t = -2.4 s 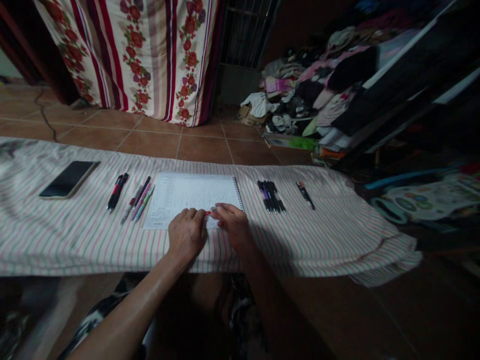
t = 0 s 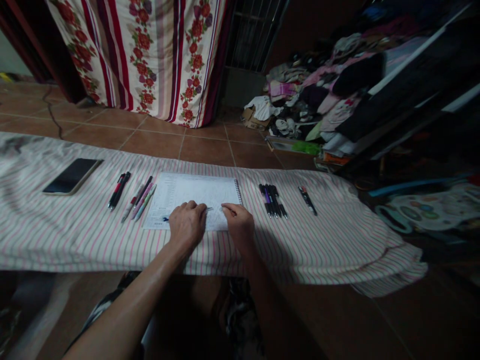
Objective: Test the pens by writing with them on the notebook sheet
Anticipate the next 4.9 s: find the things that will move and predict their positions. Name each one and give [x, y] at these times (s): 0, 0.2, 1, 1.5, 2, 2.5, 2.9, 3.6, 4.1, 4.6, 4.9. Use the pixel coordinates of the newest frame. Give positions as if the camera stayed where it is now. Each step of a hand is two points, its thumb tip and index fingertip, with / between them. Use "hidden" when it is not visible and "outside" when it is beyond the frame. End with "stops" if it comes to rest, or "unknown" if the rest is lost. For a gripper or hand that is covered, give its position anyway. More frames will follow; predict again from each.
small silver pen tip cone: [223, 207] [223, 206] [231, 209] [229, 207] [232, 207] [237, 206] [237, 208] [234, 204] [229, 212] [225, 209] [225, 210]
right hand: [225, 208]/[221, 205] [226, 208]/[221, 204] [228, 207]/[226, 205] [229, 204]/[228, 203] [229, 206]/[227, 202] [235, 206]/[231, 200] [234, 207]/[230, 202] [224, 209]/[220, 206] stops

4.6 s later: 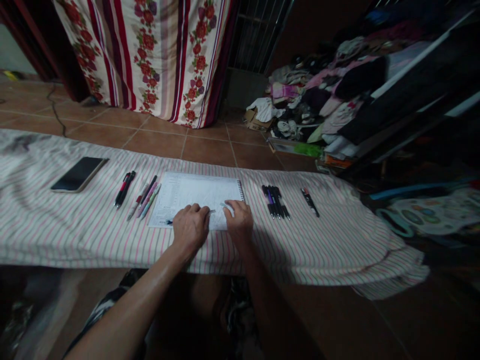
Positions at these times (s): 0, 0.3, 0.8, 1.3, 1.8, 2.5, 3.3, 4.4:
pen barrel with pink end and dark clicker: [189, 216] [187, 215] [185, 215] [188, 216] [188, 214] [183, 213] [180, 214] [176, 214]
thin white ink refill: [212, 211] [211, 209] [209, 209] [212, 209] [212, 208] [206, 207] [204, 208] [201, 207]
left hand: [209, 214]/[207, 215] [207, 213]/[206, 214] [204, 212]/[204, 213] [206, 212]/[207, 213] [207, 212]/[206, 213] [201, 211]/[202, 211] [200, 211]/[200, 212] [195, 211]/[196, 211]
right hand: [226, 208]/[225, 202] [224, 208]/[223, 205] [231, 194]/[230, 192] [230, 193]/[231, 191] [228, 193]/[230, 190] [215, 204]/[211, 200] [212, 207]/[208, 208] [213, 206]/[210, 203]

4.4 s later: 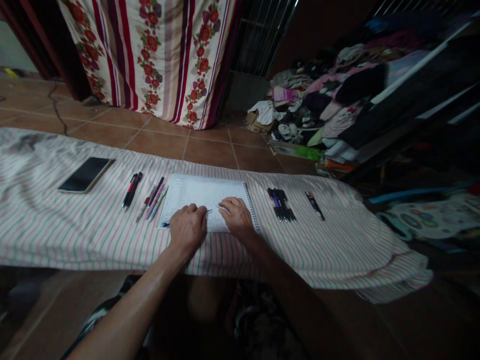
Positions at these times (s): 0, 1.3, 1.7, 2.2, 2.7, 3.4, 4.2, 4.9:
thin white ink refill: [210, 210] [208, 211] [208, 212] [209, 211] [211, 213] [210, 213] [211, 214] [224, 203]
right hand: [221, 209]/[217, 206] [222, 212]/[219, 207] [233, 210]/[229, 205] [243, 208]/[238, 201] [215, 216]/[211, 208] [214, 214]/[210, 215] [225, 212]/[221, 212] [241, 209]/[239, 208]

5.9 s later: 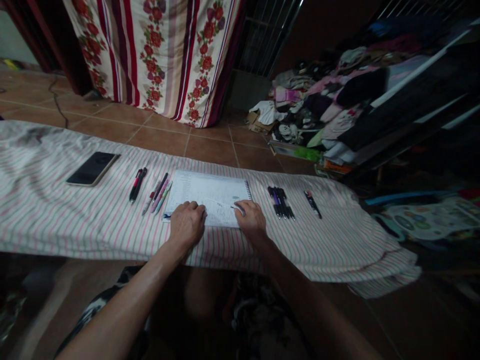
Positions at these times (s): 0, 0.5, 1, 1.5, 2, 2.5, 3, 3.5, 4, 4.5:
pen barrel with pink end and dark clicker: [185, 214] [185, 209] [190, 206] [193, 206] [192, 205] [207, 209] [203, 211] [187, 209] [194, 206] [193, 205]
left hand: [205, 213]/[202, 216] [199, 214]/[206, 208] [201, 209]/[209, 202] [200, 209]/[205, 201] [206, 210]/[208, 208] [208, 209]/[213, 204] [201, 213]/[208, 206] [195, 206]/[195, 201] [199, 208]/[199, 204] [199, 208]/[199, 203]
right hand: [237, 209]/[234, 205] [229, 208]/[225, 204] [232, 209]/[227, 207] [242, 207]/[237, 203] [235, 205]/[232, 202] [212, 214]/[207, 203] [205, 212]/[200, 201] [239, 207]/[236, 202] [231, 206]/[229, 204] [234, 202]/[232, 201]

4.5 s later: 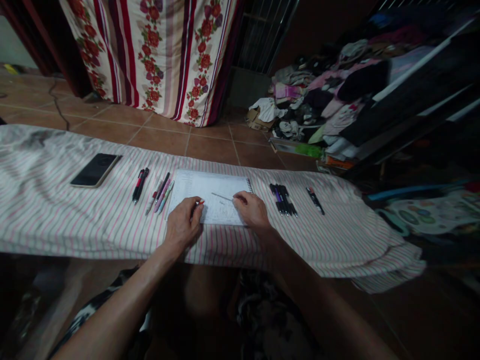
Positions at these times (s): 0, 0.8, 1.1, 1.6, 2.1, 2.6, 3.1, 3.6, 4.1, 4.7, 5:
pen barrel with pink end and dark clicker: [197, 204] [201, 207] [202, 208] stops
thin white ink refill: [225, 198] [225, 203] [223, 203] [222, 205] [219, 207] [213, 206] stops
left hand: [202, 207]/[202, 201] [203, 209]/[206, 205] [204, 210]/[207, 205] [207, 212]/[209, 207] [211, 215]/[214, 208] [207, 213]/[210, 208] stops
right hand: [237, 200]/[234, 199] [245, 203]/[240, 202] [243, 202]/[238, 202] [238, 203]/[235, 203] [224, 208]/[218, 201] [221, 207]/[218, 196] [232, 203]/[228, 202] [223, 202]/[222, 203] [223, 199]/[223, 197] [223, 202]/[222, 201] [222, 203]/[222, 201]

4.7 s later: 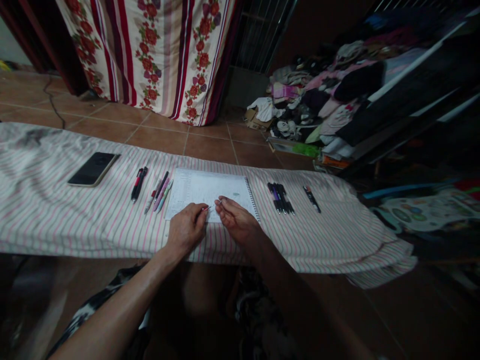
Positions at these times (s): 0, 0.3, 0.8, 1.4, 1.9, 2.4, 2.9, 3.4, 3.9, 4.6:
right hand: [222, 201]/[221, 199] [221, 202]/[220, 199] [218, 206]/[218, 201] [220, 209]/[218, 204] [222, 206]/[218, 202] [224, 203]/[221, 202] [221, 205]/[218, 203] [216, 206]/[217, 203] [216, 207]/[216, 203] [212, 207]/[215, 204]

